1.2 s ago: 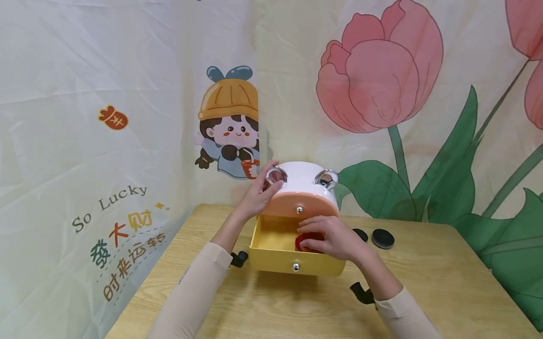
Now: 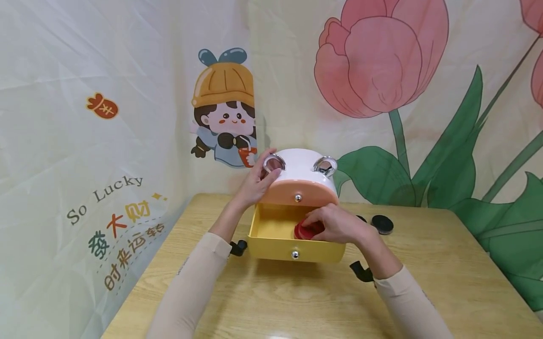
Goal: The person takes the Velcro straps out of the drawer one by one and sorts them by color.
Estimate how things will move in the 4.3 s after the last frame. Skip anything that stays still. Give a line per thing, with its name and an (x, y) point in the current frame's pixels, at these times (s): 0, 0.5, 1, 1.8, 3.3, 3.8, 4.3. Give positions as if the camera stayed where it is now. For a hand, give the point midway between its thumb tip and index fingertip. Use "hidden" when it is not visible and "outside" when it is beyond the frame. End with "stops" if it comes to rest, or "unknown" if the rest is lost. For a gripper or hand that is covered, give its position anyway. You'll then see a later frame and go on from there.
red Velcro strap roll: (310, 229) (310, 227) (315, 216) (348, 209) (385, 235) (387, 239) (391, 241)
right hand: (291, 234) (290, 231) (297, 222) (329, 214) (363, 235) (368, 239) (365, 225)

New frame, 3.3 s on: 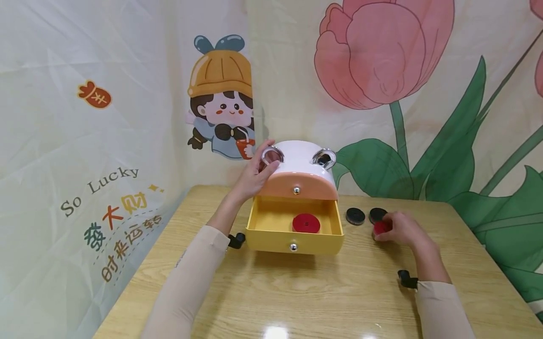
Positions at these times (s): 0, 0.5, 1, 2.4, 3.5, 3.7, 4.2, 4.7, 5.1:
right hand: (361, 228) (366, 232) (363, 218) (297, 221) (285, 227) (284, 227) (285, 230) (283, 221) (289, 216)

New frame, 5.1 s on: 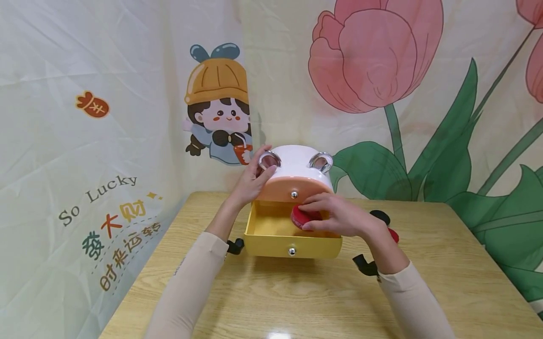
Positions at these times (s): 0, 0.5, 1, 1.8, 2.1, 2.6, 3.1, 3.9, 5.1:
red Velcro strap roll: (305, 217) (327, 206) (351, 205) (357, 221) (357, 228) (357, 231) (357, 233) stops
right hand: (287, 220) (308, 210) (331, 206) (337, 222) (338, 228) (338, 232) (337, 234) (337, 232) (313, 210)

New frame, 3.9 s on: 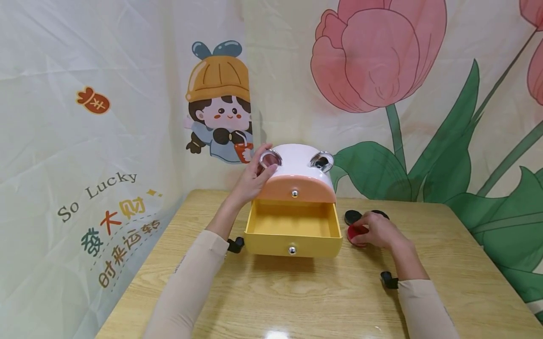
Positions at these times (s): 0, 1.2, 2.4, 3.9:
right hand: (336, 231) (313, 209) (278, 247) (278, 252)

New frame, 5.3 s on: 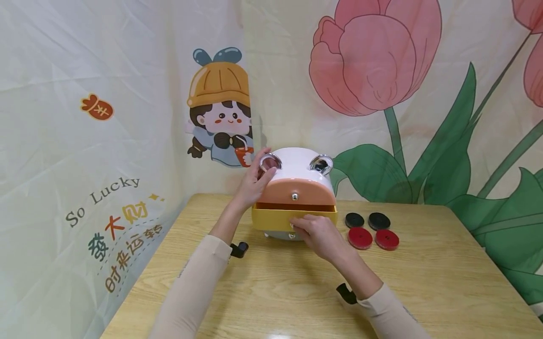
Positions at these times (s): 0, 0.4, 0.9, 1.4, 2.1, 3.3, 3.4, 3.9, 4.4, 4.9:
right hand: (277, 226) (277, 225) (276, 225) (276, 224) (275, 224) (276, 239) stops

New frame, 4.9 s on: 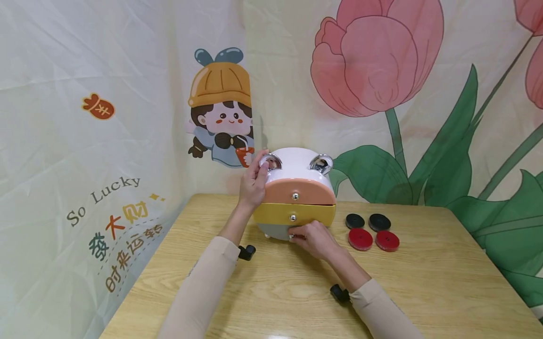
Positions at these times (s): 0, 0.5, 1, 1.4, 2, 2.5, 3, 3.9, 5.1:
gray-green drawer: (289, 232) (291, 235) (292, 238) (292, 240) (293, 247) (293, 250) stops
right hand: (275, 237) (276, 241) (277, 249) (278, 252) (277, 263) (278, 270) (278, 276) (275, 240) (274, 246)

